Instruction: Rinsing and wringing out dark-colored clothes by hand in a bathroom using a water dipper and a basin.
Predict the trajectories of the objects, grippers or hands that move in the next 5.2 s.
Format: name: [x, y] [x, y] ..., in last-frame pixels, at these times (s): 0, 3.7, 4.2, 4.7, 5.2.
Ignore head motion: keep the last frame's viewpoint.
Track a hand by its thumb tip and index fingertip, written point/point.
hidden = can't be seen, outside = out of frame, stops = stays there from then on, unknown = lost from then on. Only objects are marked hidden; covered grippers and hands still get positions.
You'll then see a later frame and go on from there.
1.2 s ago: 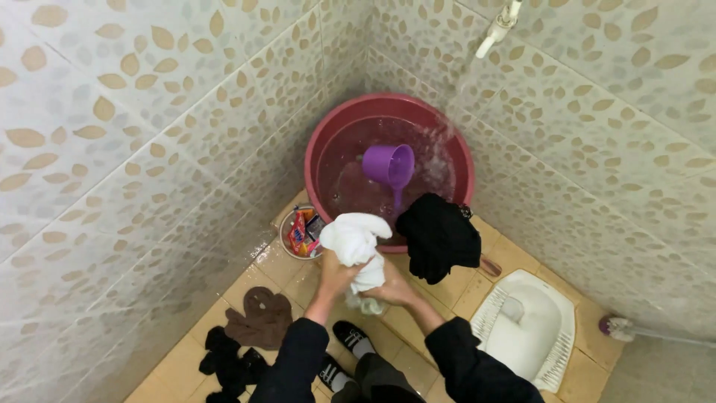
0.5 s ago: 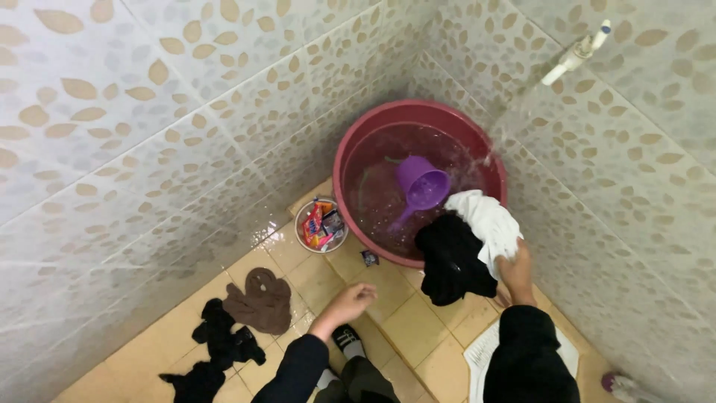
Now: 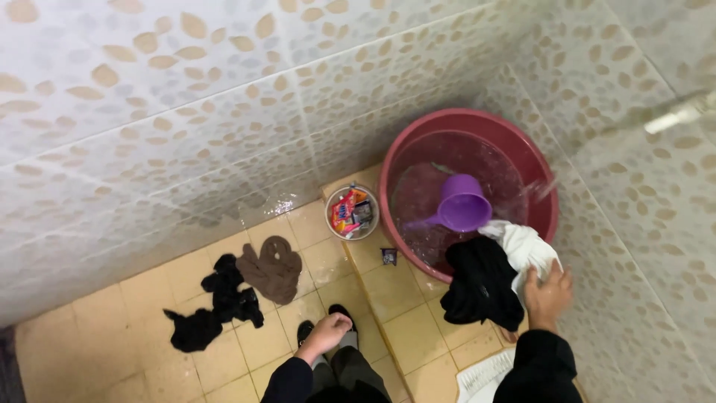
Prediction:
white garment: [528, 253] hidden [475, 247] stops
silky black garment with label: [232, 293] [149, 284] [239, 249] [259, 260] [249, 235]
purple water dipper: [462, 205] [462, 205] [367, 201] [290, 224] [288, 219]
left hand: [348, 322]/[352, 326] [120, 277]/[156, 267] [241, 250]/[240, 247] [261, 222]/[266, 240] [278, 235]/[282, 237]

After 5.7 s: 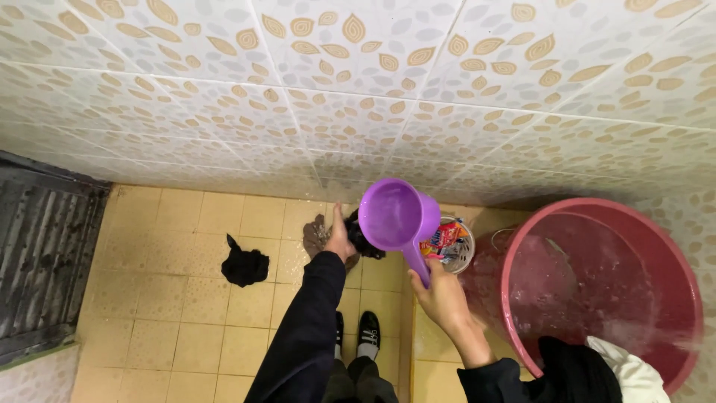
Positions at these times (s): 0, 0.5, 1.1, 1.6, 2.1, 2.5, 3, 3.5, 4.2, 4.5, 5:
silky black garment with label: [359, 235] [352, 224] [359, 241] [358, 243] [362, 241] [374, 245] [362, 248] [367, 246] [369, 242] [364, 243] [362, 255]
purple water dipper: [397, 215] [397, 217] [392, 211] [390, 207] [390, 196] [395, 195] [558, 319] [567, 287] [422, 234] [415, 227] [405, 218]
left hand: [343, 200]/[354, 216] [378, 223]/[375, 225] [373, 230]/[366, 208] [357, 204]/[356, 211] [385, 230]/[371, 217] [389, 222]/[382, 219] [356, 219]/[366, 226] [356, 209]/[379, 227] [383, 232]/[380, 243] [384, 235]/[377, 239] [384, 256]/[377, 234]
right hand: [407, 277]/[420, 268] [407, 278]/[421, 269] [405, 276]/[420, 267] [404, 273]/[419, 265] [404, 269]/[417, 263] [422, 273]/[425, 268] [518, 324]/[523, 329] [546, 325]/[548, 340] [425, 296]/[428, 299] [417, 284]/[422, 291] [400, 279]/[411, 278]

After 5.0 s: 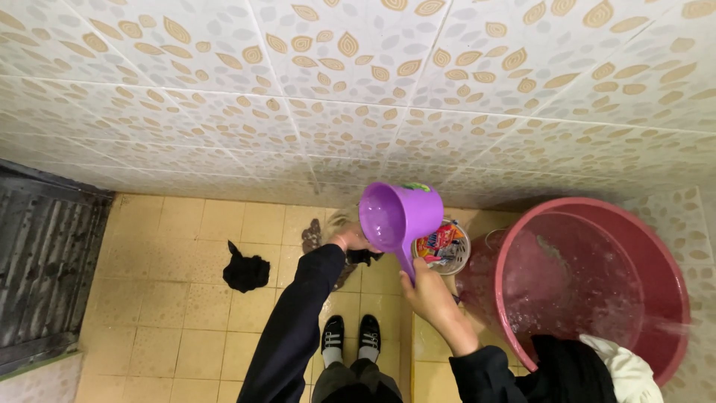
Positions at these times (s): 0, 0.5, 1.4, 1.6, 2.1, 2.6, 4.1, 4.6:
silky black garment with label: [361, 256] [370, 250] [372, 254] [373, 250] [366, 268] [373, 253] [335, 223] [336, 230]
purple water dipper: [399, 216] [404, 210] [557, 287] [560, 279] [436, 257] [420, 239] outside outside
left hand: [382, 257]/[376, 236] [385, 242]/[377, 225] [382, 234]/[379, 234] [376, 234]/[375, 235] [383, 223]/[385, 222] [385, 262]/[377, 241] [280, 224]/[281, 214] [275, 263]/[324, 272]
right hand: [397, 277]/[408, 276] [404, 278]/[414, 276] [533, 314]/[535, 322] [529, 323]/[534, 330] [429, 304]/[430, 297] [408, 287]/[419, 280] [375, 212]/[394, 207] [360, 210]/[375, 207]

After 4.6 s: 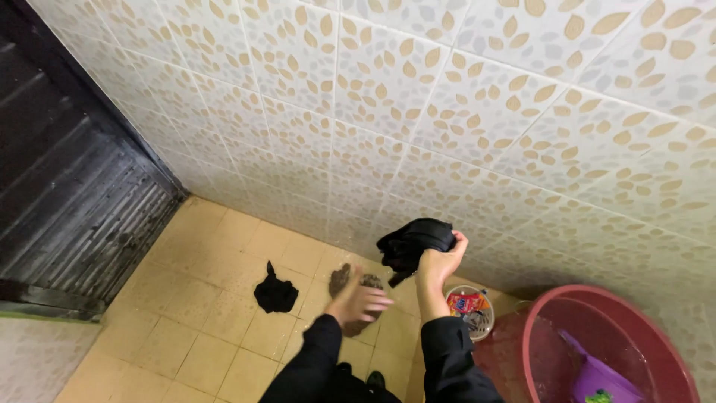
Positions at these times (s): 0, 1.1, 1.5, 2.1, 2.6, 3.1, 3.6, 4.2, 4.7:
silky black garment with label: [414, 244] [405, 226] [410, 211] [403, 227] [411, 251] [401, 267] [405, 272] [401, 233] [417, 229]
left hand: [358, 258]/[383, 285] [425, 215]/[407, 216] [429, 209]/[415, 200] [416, 219]/[413, 218] [434, 237]/[442, 235] [435, 267]/[425, 250] [439, 285]/[426, 260] [424, 222]/[423, 217] [447, 220]/[443, 211]
right hand: [437, 233]/[450, 233] [426, 249]/[448, 215] [418, 239]/[428, 211] [410, 257]/[407, 259] [478, 240]/[430, 222] [402, 244]/[410, 210] [418, 233]/[424, 237] [388, 278]/[425, 231] [417, 246]/[441, 219]

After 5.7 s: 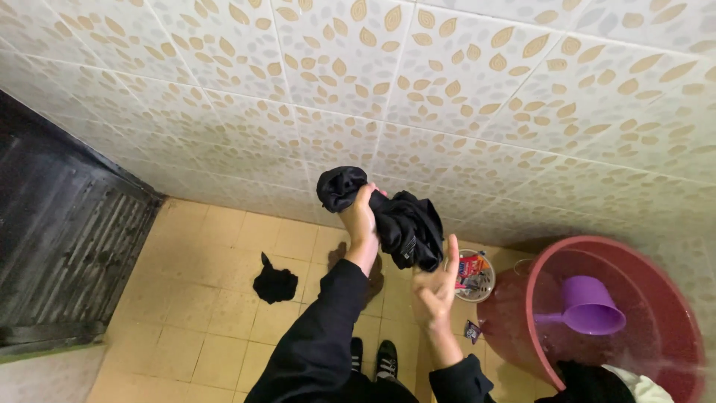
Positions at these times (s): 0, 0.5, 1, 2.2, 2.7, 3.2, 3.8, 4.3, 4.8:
silky black garment with label: [388, 217] [391, 217] [427, 228] [401, 293] [400, 289] [399, 256] [395, 250] [392, 266] [388, 262]
left hand: [377, 184]/[379, 190] [408, 210]/[395, 199] [434, 244]/[427, 229] [439, 286]/[429, 265] [431, 285]/[418, 263] [400, 226]/[406, 205] [375, 198]/[381, 203] [351, 201]/[358, 209] [358, 221]/[379, 232]
right hand: [420, 289]/[448, 234] [399, 239]/[432, 203] [399, 258]/[396, 240] [405, 253]/[415, 244] [414, 227]/[418, 230] [450, 235]/[424, 223] [465, 288]/[424, 266] [458, 360]/[444, 321] [449, 332]/[486, 298]

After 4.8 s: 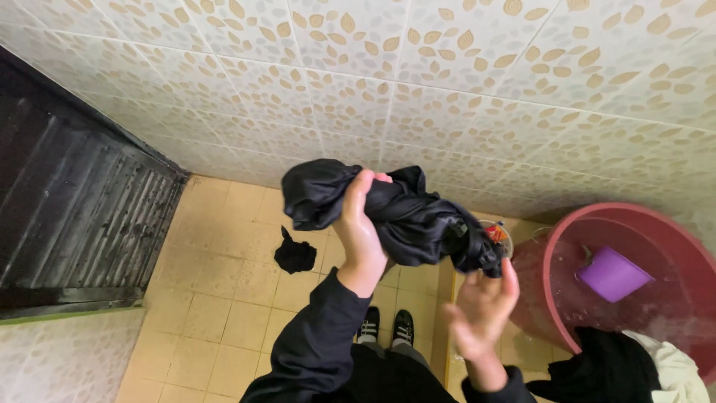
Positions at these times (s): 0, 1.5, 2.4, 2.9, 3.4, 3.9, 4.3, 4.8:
silky black garment with label: [394, 216] [385, 244] [383, 253] [386, 245] [425, 235] [412, 211] [404, 228] [422, 267]
left hand: [363, 176]/[384, 187] [355, 199]/[359, 197] [345, 200]/[352, 201] [357, 203]/[361, 201] [426, 216]/[427, 214] [433, 218]/[431, 192] [424, 227]/[418, 204] [447, 269]/[443, 265]
right hand: [456, 288]/[495, 255] [455, 336]/[455, 320] [472, 364]/[486, 311] [476, 347]/[498, 303] [445, 233]/[481, 214] [412, 242]/[419, 217] [401, 271]/[404, 240] [439, 248]/[429, 179]

